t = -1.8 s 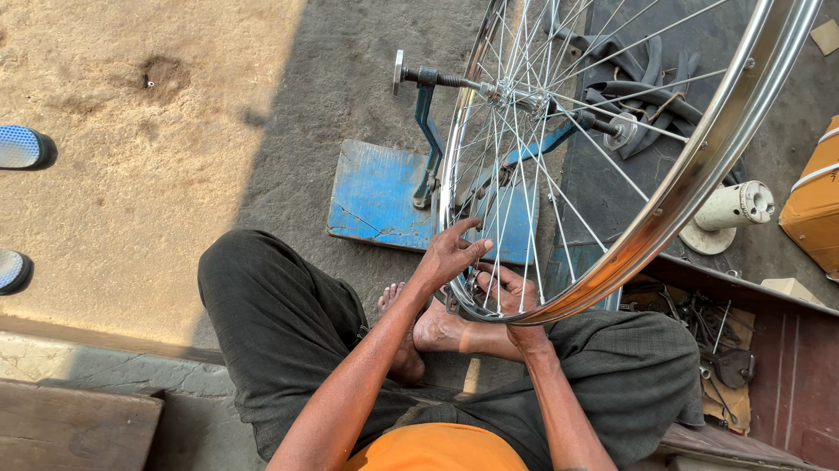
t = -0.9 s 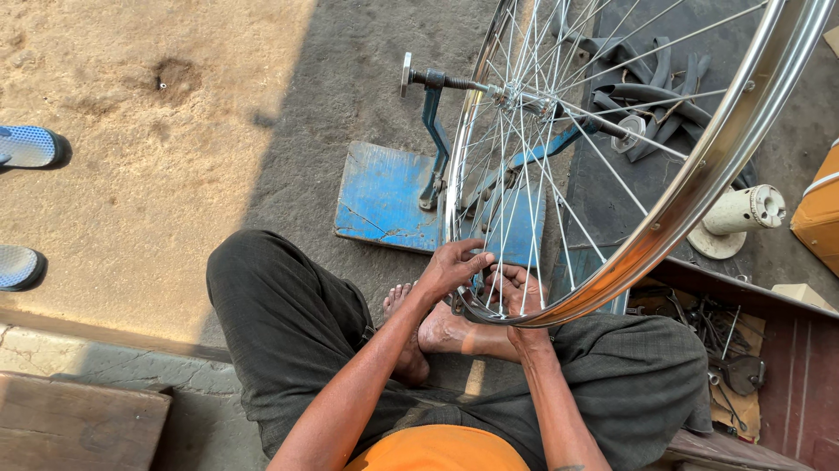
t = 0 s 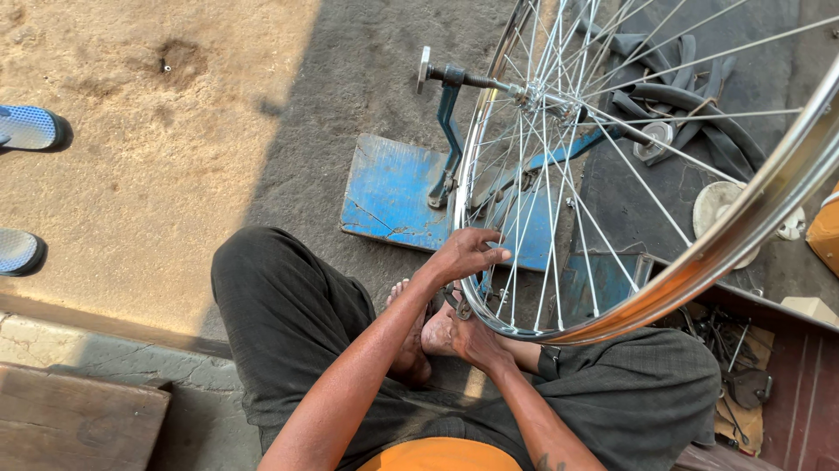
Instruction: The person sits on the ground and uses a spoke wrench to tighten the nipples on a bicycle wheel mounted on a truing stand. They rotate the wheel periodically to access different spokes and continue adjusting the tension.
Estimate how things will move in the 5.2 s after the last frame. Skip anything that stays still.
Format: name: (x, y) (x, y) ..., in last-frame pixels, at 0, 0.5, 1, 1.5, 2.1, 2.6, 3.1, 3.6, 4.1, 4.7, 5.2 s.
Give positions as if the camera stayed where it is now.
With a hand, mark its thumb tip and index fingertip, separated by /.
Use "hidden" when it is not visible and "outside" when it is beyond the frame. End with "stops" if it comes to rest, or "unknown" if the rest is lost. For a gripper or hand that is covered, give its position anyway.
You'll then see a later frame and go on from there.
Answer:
ring-shaped metal spoke wrench: hidden hidden hidden hidden hidden (517, 285) (502, 266) (507, 274) (488, 286) stops
left hand: (508, 256)/(498, 236) (512, 269)/(504, 251) (513, 246)/(499, 202) (507, 248)/(504, 227) (508, 245)/(505, 222) (511, 242)/(507, 225) (509, 236)/(503, 222) (506, 237)/(502, 221) stops
right hand: (449, 323)/(449, 303) (426, 300)/(431, 286) (442, 309)/(450, 299) (428, 312)/(437, 306) (481, 387)/(479, 384) (532, 292)/(525, 274) (513, 269)/(510, 252) (517, 282)/(515, 265) (494, 294)/(493, 278) (499, 294)/(499, 284) (502, 295)/(500, 289)

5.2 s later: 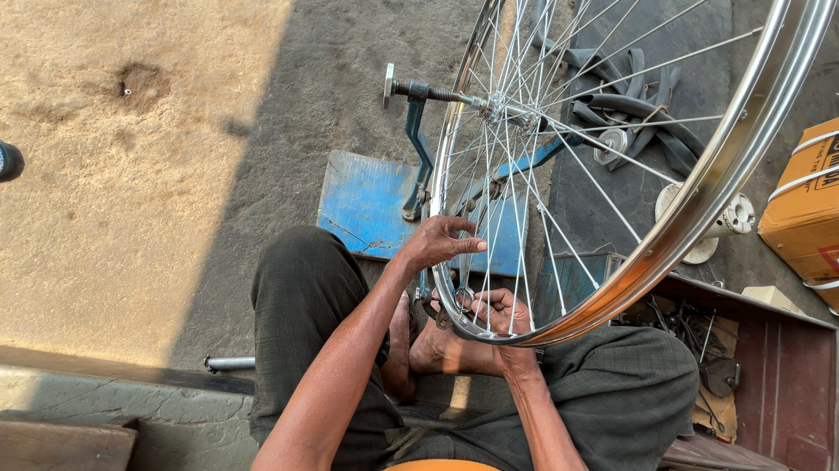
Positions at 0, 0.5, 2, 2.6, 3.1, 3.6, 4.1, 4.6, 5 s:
right hand: (481, 305)/(479, 299) (464, 300)/(455, 282) (477, 304)/(474, 295) (480, 290)/(479, 282) (466, 288)/(458, 277) (462, 291)/(447, 279) (462, 299)/(448, 284) (465, 299)/(454, 285) (458, 298)/(455, 282)

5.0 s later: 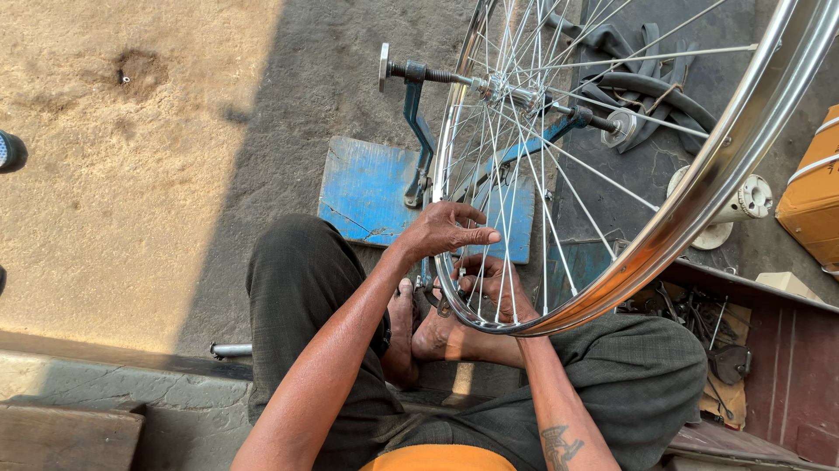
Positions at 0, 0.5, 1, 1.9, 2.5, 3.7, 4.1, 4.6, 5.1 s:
right hand: (459, 285)/(457, 269) (477, 270)/(471, 256) (475, 285)/(463, 264) (469, 285)/(459, 268) (464, 284)/(462, 268) (463, 279)/(455, 266) (474, 286)/(461, 262) (469, 283)/(459, 269) (463, 282)/(462, 275)

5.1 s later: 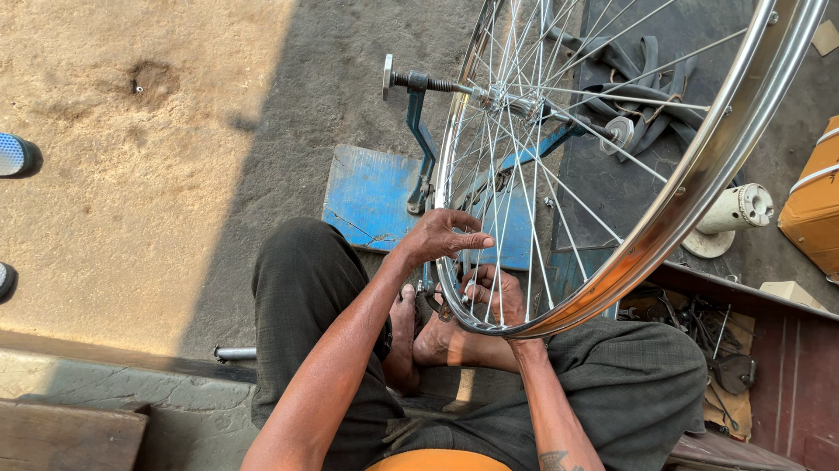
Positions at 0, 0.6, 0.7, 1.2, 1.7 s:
right hand: (466, 288)/(466, 281) (460, 287)/(467, 283) (464, 288)/(466, 281) (471, 292)/(474, 286) (478, 300)/(478, 280)

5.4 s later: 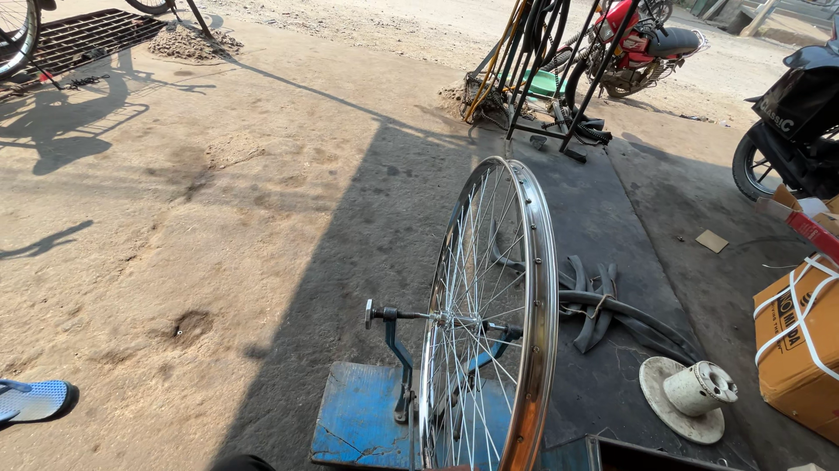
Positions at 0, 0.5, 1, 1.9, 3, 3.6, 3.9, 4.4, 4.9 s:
chrome spoked bicycle wheel: (461, 322) (461, 322) (461, 322) (476, 292) (486, 289) (489, 287) (481, 290) (488, 288) (488, 288)

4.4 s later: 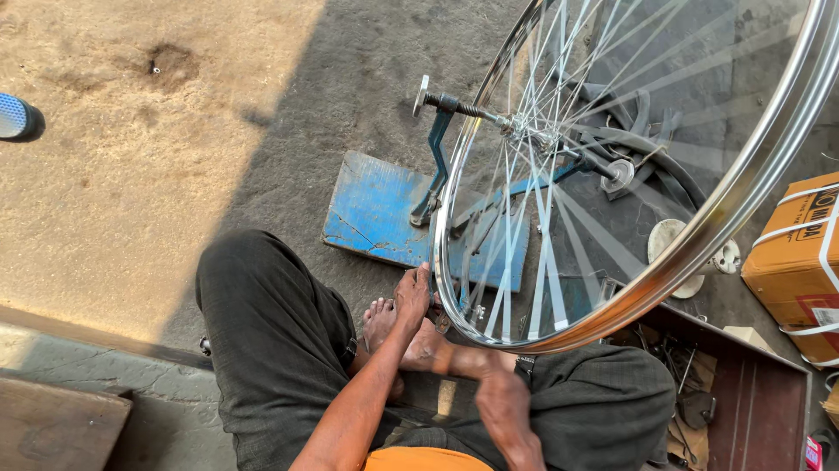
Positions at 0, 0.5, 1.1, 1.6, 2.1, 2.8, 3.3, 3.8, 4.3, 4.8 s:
right hand: (492, 370)/(491, 357) (445, 387)/(447, 379) stops

